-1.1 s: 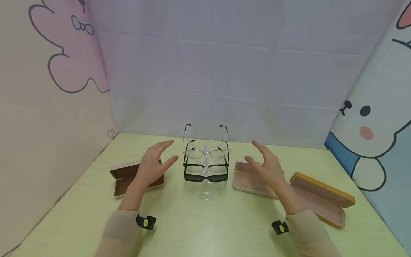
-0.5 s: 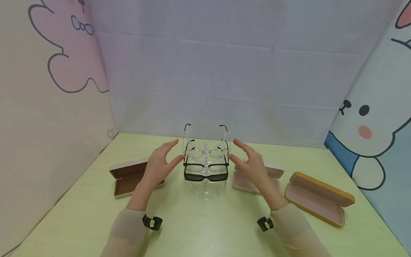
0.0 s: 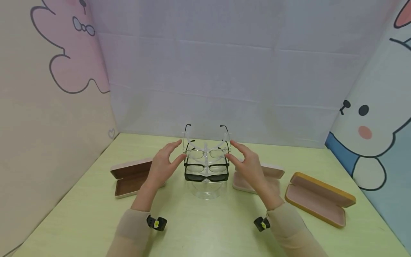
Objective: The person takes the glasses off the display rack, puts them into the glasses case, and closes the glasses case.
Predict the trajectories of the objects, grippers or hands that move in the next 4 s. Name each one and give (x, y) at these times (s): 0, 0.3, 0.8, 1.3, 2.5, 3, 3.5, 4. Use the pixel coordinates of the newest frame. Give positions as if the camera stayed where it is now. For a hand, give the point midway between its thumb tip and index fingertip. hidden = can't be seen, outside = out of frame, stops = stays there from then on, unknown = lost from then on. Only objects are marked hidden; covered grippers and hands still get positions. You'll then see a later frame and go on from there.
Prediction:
thin silver wire-frame glasses: (206, 152) (206, 152) (206, 151) (207, 151) (222, 150) (223, 150) stops
left hand: (182, 148) (183, 148) (183, 147) (185, 150) (196, 148) (198, 147) (200, 147) (202, 150)
right hand: (227, 148) (228, 148) (227, 147) (227, 146) (243, 147) (246, 148) stops

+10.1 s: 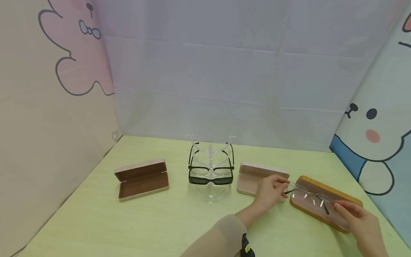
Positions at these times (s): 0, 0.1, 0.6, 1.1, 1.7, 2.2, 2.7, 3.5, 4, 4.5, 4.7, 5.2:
thin silver wire-frame glasses: (310, 197) (310, 198) (315, 200) (321, 203) (322, 204) (322, 206) (322, 207) (321, 208) stops
left hand: (288, 184) (289, 184) (293, 188) (299, 189) (302, 191) (301, 196) (300, 203) (302, 201) (299, 198) (296, 183) (300, 186) (303, 183)
right hand: (332, 201) (333, 201) (339, 206) (347, 211) (350, 213) (348, 215) (346, 217) unknown

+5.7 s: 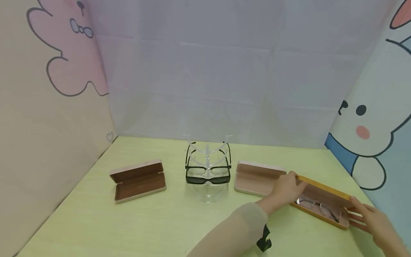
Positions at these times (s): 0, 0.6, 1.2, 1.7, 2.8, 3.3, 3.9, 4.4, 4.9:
left hand: (301, 179) (300, 184) (299, 184) (298, 186) (297, 194) (296, 199) (298, 193) (284, 189) (260, 184)

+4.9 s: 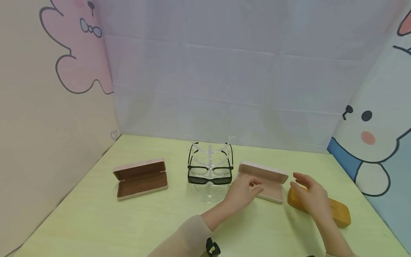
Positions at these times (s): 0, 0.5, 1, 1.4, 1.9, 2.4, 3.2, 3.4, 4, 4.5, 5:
black half-rim glasses: (210, 170) (210, 170) (210, 170) (210, 170) (210, 170) (210, 170) (213, 167) (214, 166) (217, 162) (221, 162) (226, 163)
left hand: (261, 186) (245, 183) (224, 176) (202, 160) (189, 157) (191, 162) (192, 163) (192, 162) (193, 158) (195, 159) (199, 161)
right hand: (291, 177) (266, 172) (252, 169) (243, 168) (235, 164) (233, 164) (234, 165) (235, 163) (241, 159) (246, 158) (251, 158)

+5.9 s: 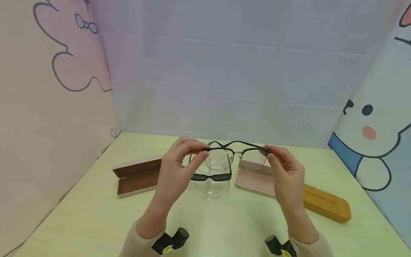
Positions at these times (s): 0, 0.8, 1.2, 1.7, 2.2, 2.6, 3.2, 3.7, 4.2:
black half-rim glasses: (236, 155) (239, 150) (238, 150) (238, 150) (241, 150) (242, 150) (245, 151) (254, 152) (265, 157)
left hand: (207, 153) (213, 144) (212, 144) (211, 143) (214, 143) (215, 144) (217, 144) (228, 145) (241, 150)
right hand: (266, 151) (269, 148) (268, 148) (265, 149) (266, 149) (269, 149) (273, 149) (279, 150) (288, 154)

